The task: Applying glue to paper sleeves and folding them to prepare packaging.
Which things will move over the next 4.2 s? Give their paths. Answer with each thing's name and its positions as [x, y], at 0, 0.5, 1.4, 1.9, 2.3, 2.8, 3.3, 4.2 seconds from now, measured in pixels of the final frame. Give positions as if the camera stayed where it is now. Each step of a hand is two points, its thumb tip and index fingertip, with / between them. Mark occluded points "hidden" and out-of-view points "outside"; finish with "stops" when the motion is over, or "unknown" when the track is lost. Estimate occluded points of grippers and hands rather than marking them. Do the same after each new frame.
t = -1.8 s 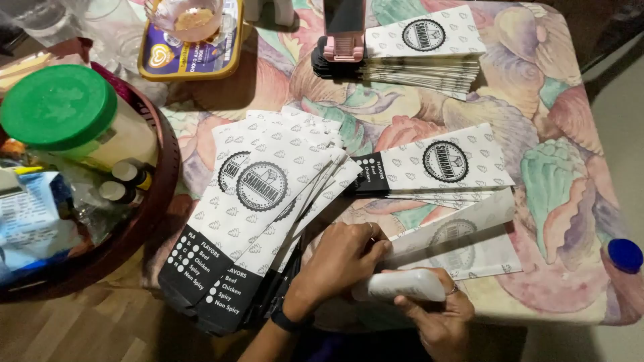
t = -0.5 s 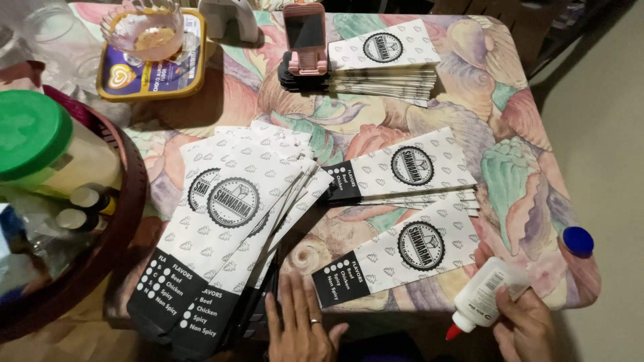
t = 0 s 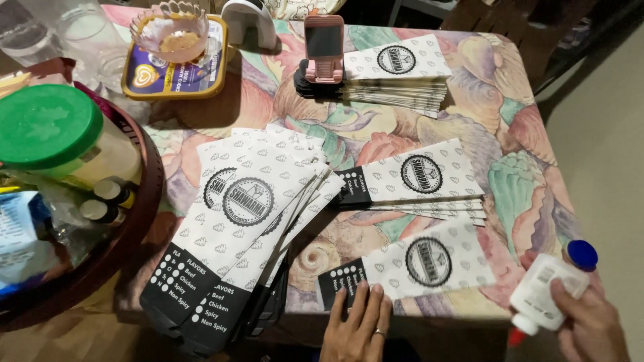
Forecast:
white glue bottle with red tip: [545, 294] [544, 283] [541, 266] [604, 297] [519, 284] [577, 288] [441, 296] [430, 328]
printed shawarma paper sleeve: [408, 267] [283, 222] [249, 228] stops
printed shawarma paper sleeve: [404, 177] [404, 177] [414, 259] [415, 257] [421, 257] [422, 256] [428, 254] [418, 262]
left hand: [392, 320]/[391, 301] [244, 258]/[220, 241] [362, 287]/[381, 267] [362, 285]/[379, 267] [352, 262]/[367, 257] [359, 267]/[361, 262] [373, 252]/[361, 261] [374, 304]/[389, 279]
right hand: [555, 285]/[564, 249] [481, 229]/[482, 200] [529, 279]/[547, 245] [597, 302]/[604, 330] [504, 296]/[539, 282] [564, 286]/[592, 290] [431, 300]/[449, 293] [415, 340]/[404, 285]

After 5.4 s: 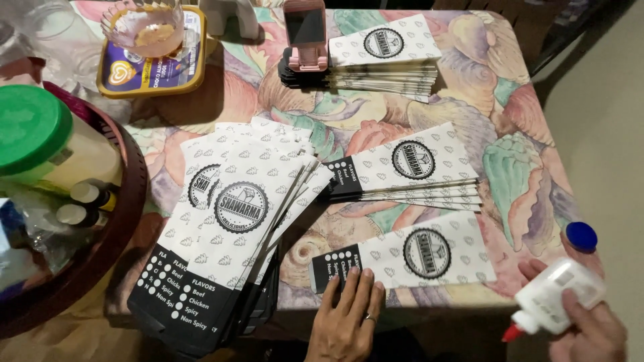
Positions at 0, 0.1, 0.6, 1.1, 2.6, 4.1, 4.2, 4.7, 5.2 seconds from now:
white glue bottle with red tip: [555, 297] [566, 288] [546, 293] [546, 293] [587, 287] [401, 283] [376, 286] [413, 311] [557, 277]
printed shawarma paper sleeve: [406, 257] [405, 272] [258, 221] [224, 229] stops
printed shawarma paper sleeve: [396, 165] [396, 165] [396, 165] [396, 165] [402, 246] [405, 243] [404, 244] stops
left hand: [379, 306]/[380, 285] [383, 304]/[383, 295] [214, 259]/[190, 241] [279, 272]/[259, 255] [353, 275]/[369, 261] [355, 245]/[350, 250] [354, 246]/[348, 250] [357, 294]/[375, 274] [357, 287]/[373, 274]
right hand: [566, 292]/[567, 256] [573, 281]/[567, 260] [471, 219]/[462, 198] [432, 238]/[416, 224] [582, 285]/[585, 298] [395, 293]/[409, 274] [370, 295]/[382, 274] [418, 312]/[408, 267] [568, 271]/[566, 255]

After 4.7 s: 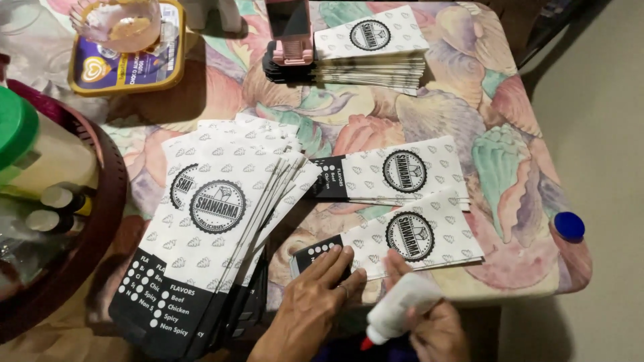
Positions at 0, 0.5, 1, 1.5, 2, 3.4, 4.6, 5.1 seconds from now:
white glue bottle with red tip: [401, 307] [543, 267] [533, 244] [527, 247] [589, 277] [458, 273] [506, 289] [530, 288]
printed shawarma paper sleeve: [390, 242] [389, 243] [389, 232] [207, 224] stops
printed shawarma paper sleeve: hidden hidden [392, 250] [392, 250] [389, 247] [398, 242] [385, 247] [385, 262]
left hand: [346, 291]/[363, 270] [346, 284]/[362, 270] [328, 259]/[327, 252] [173, 274]/[149, 261] [343, 276]/[355, 259] [347, 240]/[333, 248] [356, 294]/[363, 273] [351, 300]/[353, 289]
right hand: [406, 308]/[397, 262] [554, 261]/[552, 245] [510, 240]/[524, 224] [534, 259]/[562, 232] [595, 278]/[592, 280] [455, 283]/[471, 279] [520, 290]/[515, 261] [545, 290]/[542, 253]

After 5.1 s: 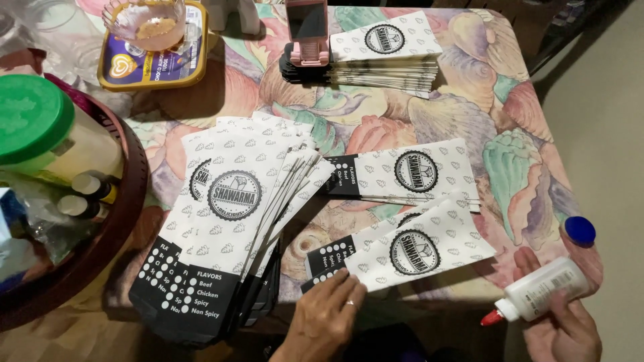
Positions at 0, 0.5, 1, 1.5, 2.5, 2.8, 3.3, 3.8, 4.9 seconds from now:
white glue bottle with red tip: [541, 290] [543, 291] [592, 296] [503, 275] [437, 276] [378, 274] [424, 305] [447, 302] [563, 290]
printed shawarma paper sleeve: [396, 259] [230, 214] [224, 219] stops
printed shawarma paper sleeve: [352, 247] [352, 247] [399, 244] [403, 246] [409, 239] [407, 237] [397, 244] [399, 243] [334, 232]
left hand: [361, 295]/[364, 284] [179, 253]/[160, 240] [360, 271]/[368, 262] [348, 281]/[354, 256] [354, 244]/[350, 249] [351, 243]/[350, 249] [355, 286]/[360, 272] [352, 290]/[363, 277] [273, 264]/[262, 242]
right hand: [557, 290]/[554, 255] [557, 290]/[552, 259] [604, 295]/[620, 285] [496, 280]/[520, 270] [434, 287]/[452, 269] [368, 288]/[379, 269] [442, 314]/[417, 263] [469, 294]/[444, 259] [591, 279]/[579, 254]

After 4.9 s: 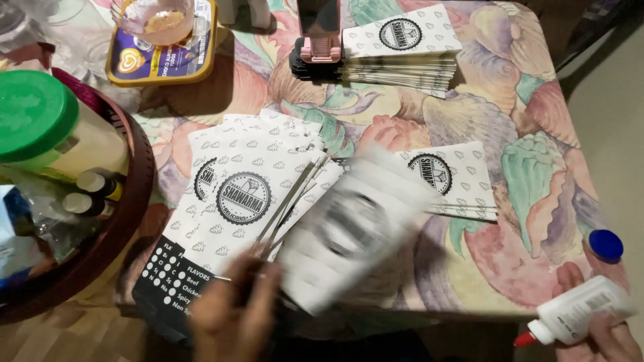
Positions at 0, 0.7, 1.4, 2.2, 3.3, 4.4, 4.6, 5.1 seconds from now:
white glue bottle with red tip: [582, 312] [577, 308] [504, 317] [546, 293] [414, 293] [502, 315] [503, 314] [547, 310]
printed shawarma paper sleeve: [337, 239] [227, 224] stops
printed shawarma paper sleeve: [425, 174] [412, 175] [414, 249] [414, 252] stops
left hand: [273, 271]/[262, 248] [391, 215]/[387, 173] [405, 310]/[389, 258] [342, 287]/[358, 258] [363, 248]/[352, 257] [350, 311]/[376, 288] [334, 314]/[337, 295] [365, 296]/[375, 282]
right hand: [614, 304]/[601, 273] [605, 307]/[589, 277] [527, 312]/[488, 268] [534, 290]/[571, 289] [399, 305]/[412, 282] [512, 317]/[506, 273] [513, 315]/[507, 272] [561, 318]/[558, 274]

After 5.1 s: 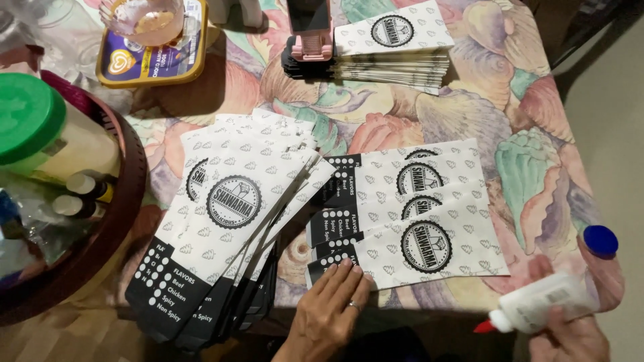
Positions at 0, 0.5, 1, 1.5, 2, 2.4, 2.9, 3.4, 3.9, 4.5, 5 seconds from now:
white glue bottle with red tip: [543, 305] [563, 305] [570, 310] [586, 304] [572, 289] [573, 286] [410, 287] [414, 313] [466, 310] [509, 307] [561, 315]
printed shawarma paper sleeve: [406, 252] [252, 197] [230, 206] stops
printed shawarma paper sleeve: hidden [409, 247] [408, 248] [406, 252] [414, 253] [416, 251] [420, 248] [409, 253] [407, 254] [408, 254] [407, 283]
left hand: [361, 294]/[371, 280] [195, 240]/[176, 217] [335, 277]/[362, 254] [333, 283]/[368, 259] [355, 255]/[351, 251] [357, 251]/[348, 253] [353, 247]/[347, 247] [354, 295]/[368, 266] [335, 319]/[373, 279] [356, 303]/[376, 280] [358, 314]/[364, 296]
right hand: [557, 312]/[554, 268] [580, 309]/[577, 271] [599, 308]/[587, 264] [577, 306]/[582, 276] [566, 274]/[592, 263] [561, 290]/[586, 306] [399, 299]/[415, 277] [417, 329]/[413, 296] [480, 315]/[476, 273] [524, 310]/[517, 273] [582, 311]/[585, 260]

